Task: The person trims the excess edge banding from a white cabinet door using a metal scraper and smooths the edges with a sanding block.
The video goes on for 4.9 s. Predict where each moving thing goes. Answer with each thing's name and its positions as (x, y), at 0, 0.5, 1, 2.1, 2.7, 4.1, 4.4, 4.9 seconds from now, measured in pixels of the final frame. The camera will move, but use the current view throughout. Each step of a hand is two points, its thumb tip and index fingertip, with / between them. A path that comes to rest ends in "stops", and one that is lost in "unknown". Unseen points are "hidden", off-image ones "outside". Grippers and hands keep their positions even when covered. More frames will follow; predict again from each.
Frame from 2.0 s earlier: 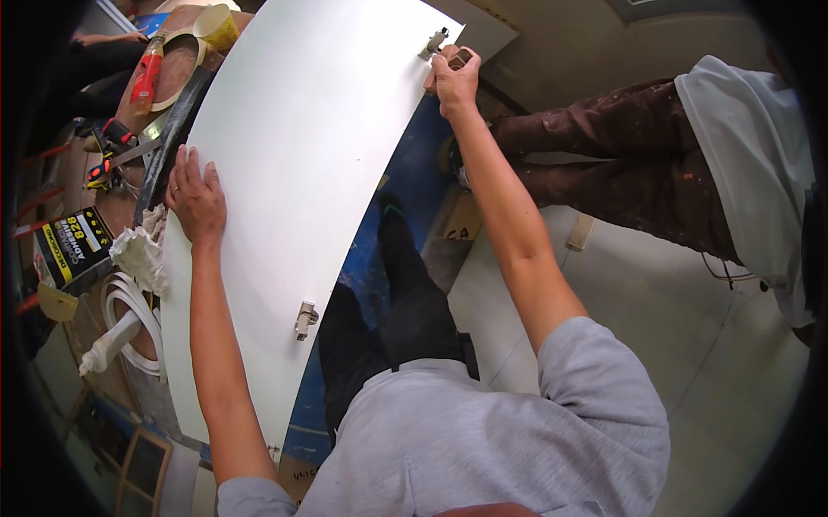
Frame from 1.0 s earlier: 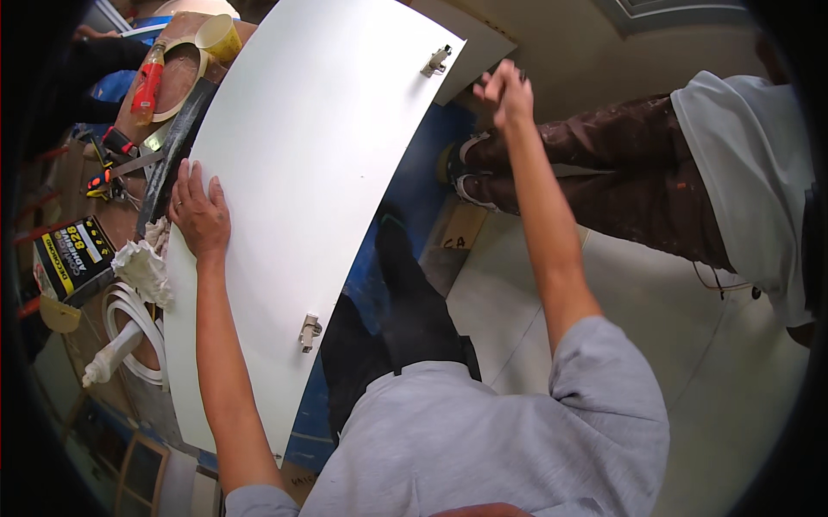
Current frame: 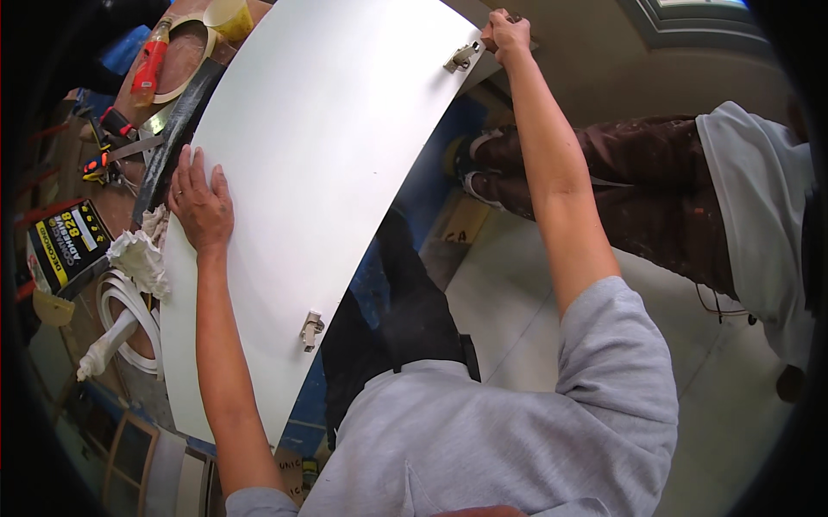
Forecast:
small wooden hand plane: (499, 28) (498, 27) (500, 31) (472, 73) (456, 90) (418, 293) (432, 293) (369, 287)
left hand: (214, 169)/(197, 150) (215, 169)/(198, 150) (214, 169)/(197, 150) (214, 165)/(198, 147) (214, 164)/(196, 147) (365, 274)/(381, 217) (424, 314)/(422, 251) (367, 304)/(352, 278)
right hand: (489, 12)/(502, 15) (495, 9)/(504, 13) (492, 14)/(510, 18) (463, 61)/(485, 58) (440, 87)/(468, 80) (422, 272)/(404, 266) (427, 267)/(416, 269) (490, 173)/(486, 176)

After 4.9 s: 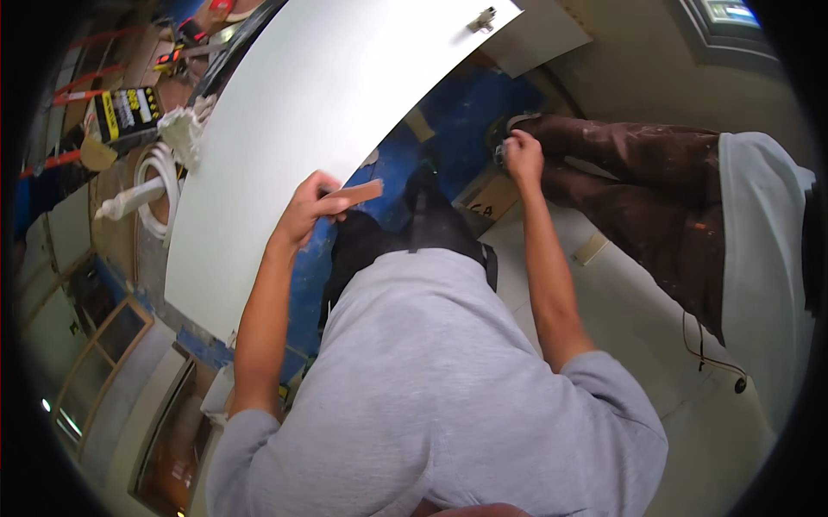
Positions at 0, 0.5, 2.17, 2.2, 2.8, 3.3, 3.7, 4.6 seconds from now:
small wooden hand plane: (353, 195) (391, 197) (463, 65) (467, 61) (496, 35) (494, 41) (485, 66) (464, 78)
left hand: (345, 206)/(343, 185) (386, 218)/(385, 194) (455, 86)/(448, 60) (460, 80)/(453, 55) (493, 55)/(484, 30) (481, 67)/(478, 39) (324, 15)/outside (285, 24)/(265, 12)
right hand: (500, 133)/(497, 137) (496, 24)/(522, 22) (518, 15)/(508, 8) (518, 14)/(508, 8) (525, 13)/(511, 10) (496, 33)/(509, 43) (464, 67)/(503, 64) (448, 73)/(483, 78)

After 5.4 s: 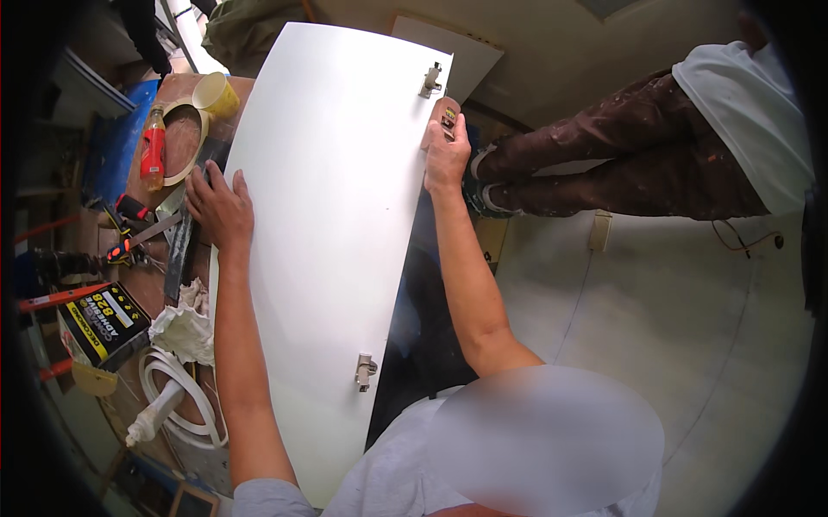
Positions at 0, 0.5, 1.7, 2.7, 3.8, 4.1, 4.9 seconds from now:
small wooden hand plane: (444, 120) (442, 118) (448, 97) (453, 99) (455, 77) (459, 64) (462, 58)
right hand: (432, 121)/(457, 112) (429, 120)/(456, 110) (436, 98)/(465, 90) (437, 104)/(460, 94) (439, 80)/(456, 70) (440, 70)/(464, 62) (440, 63)/(472, 57)

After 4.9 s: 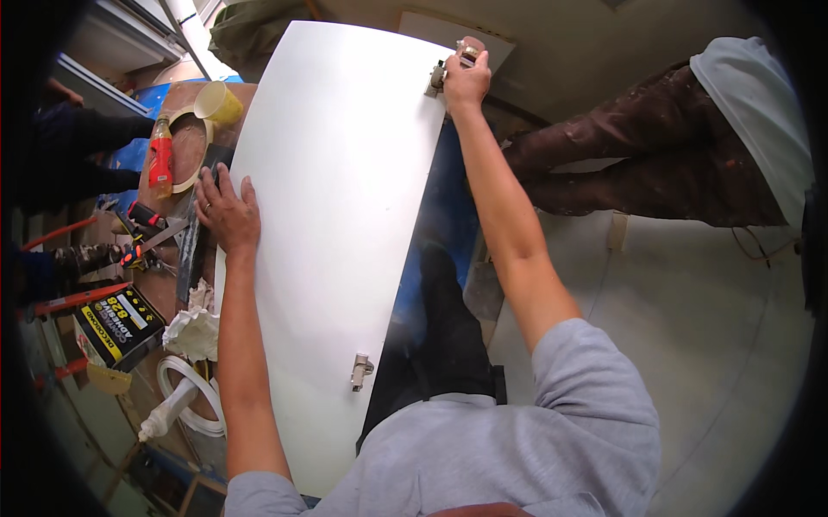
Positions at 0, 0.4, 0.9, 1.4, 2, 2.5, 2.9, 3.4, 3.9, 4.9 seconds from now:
small wooden hand plane: (468, 53) (467, 53) (492, 46) (469, 73) (491, 53) (497, 73) (492, 115) (384, 238) (323, 280) (293, 328)
left hand: (243, 182)/(218, 167) (242, 182)/(217, 168) (241, 186)/(215, 171) (245, 183)/(219, 168) (244, 185)/(219, 168) (244, 184)/(219, 167) (246, 190)/(235, 177) (338, 233)/(376, 217) (288, 276)/(306, 256) (264, 313)/(281, 301)
right hand: (445, 59)/(479, 51) (449, 53)/(480, 48) (484, 46)/(488, 45) (454, 75)/(471, 65) (500, 52)/(492, 47) (514, 75)/(489, 59) (518, 118)/(485, 99) (410, 227)/(383, 215) (433, 189)/(422, 205) (458, 62)/(451, 63)

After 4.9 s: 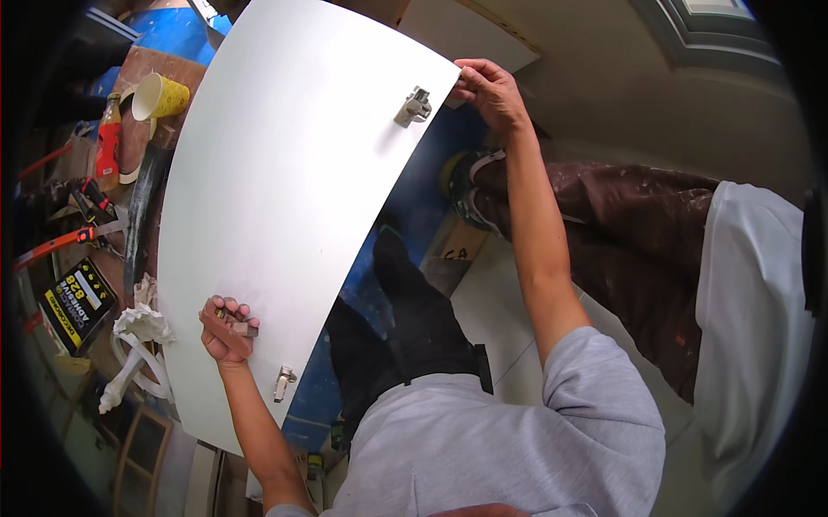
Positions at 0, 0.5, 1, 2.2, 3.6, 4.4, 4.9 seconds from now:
small wooden hand plane: (228, 331) (228, 327) (232, 312) (219, 412) (188, 344) (119, 251) (119, 257)
left hand: (202, 313)/(218, 303) (203, 309)/(218, 301) (204, 303)/(222, 287) (204, 418)/(211, 406) (205, 352)/(182, 342) (123, 248)/(117, 244) (123, 267)/(114, 260)
right hand: (465, 67)/(457, 64) (441, 97)/(434, 90) (391, 163)/(394, 167) (307, 331)/(305, 322) (325, 294)/(329, 291) (323, 299)/(328, 297) (320, 300)/(321, 292)

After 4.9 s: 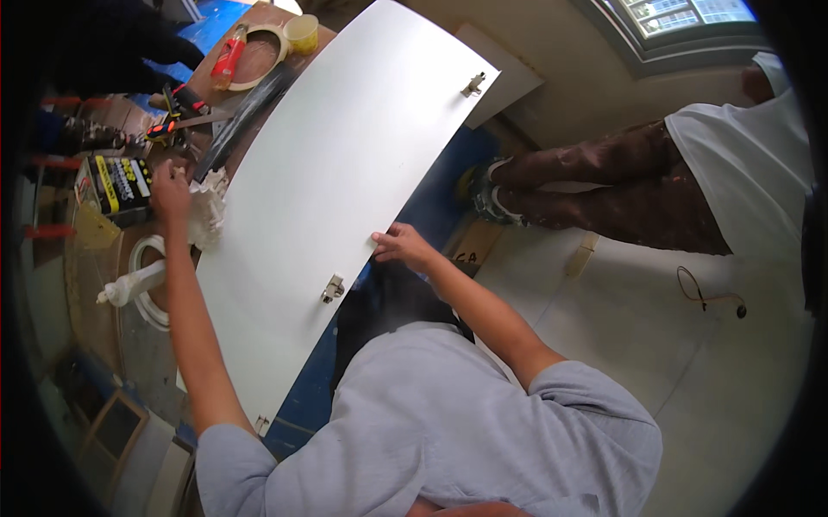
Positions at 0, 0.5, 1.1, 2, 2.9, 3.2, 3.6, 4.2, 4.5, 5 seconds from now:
white cabinet door with hinges: (308, 213) (303, 237) (299, 221) (314, 229) (297, 244) (237, 223) (209, 205) (271, 179) (290, 152) (260, 173)
small wooden hand plane: (177, 167) (170, 191) (170, 191) (170, 191) hidden hidden hidden hidden hidden hidden
left hand: (180, 174)/(172, 166) (297, 380)/(312, 374) (271, 401)/(268, 382) (312, 320)/(323, 298) (298, 365)/(289, 342) (252, 354)/(249, 316) (226, 298)/(232, 267) (278, 231)/(278, 220) (297, 208)/(292, 200) (301, 181)/(300, 182)
right hand: (374, 231)/(370, 232) (448, 133)/(432, 139) (437, 112)/(431, 122) (259, 178)/(243, 155) (238, 170)/(246, 156) (158, 176)/(162, 144) (168, 182)/(149, 148) (273, 117)/(268, 73) (313, 92)/(306, 50) (350, 35)/(335, 14)

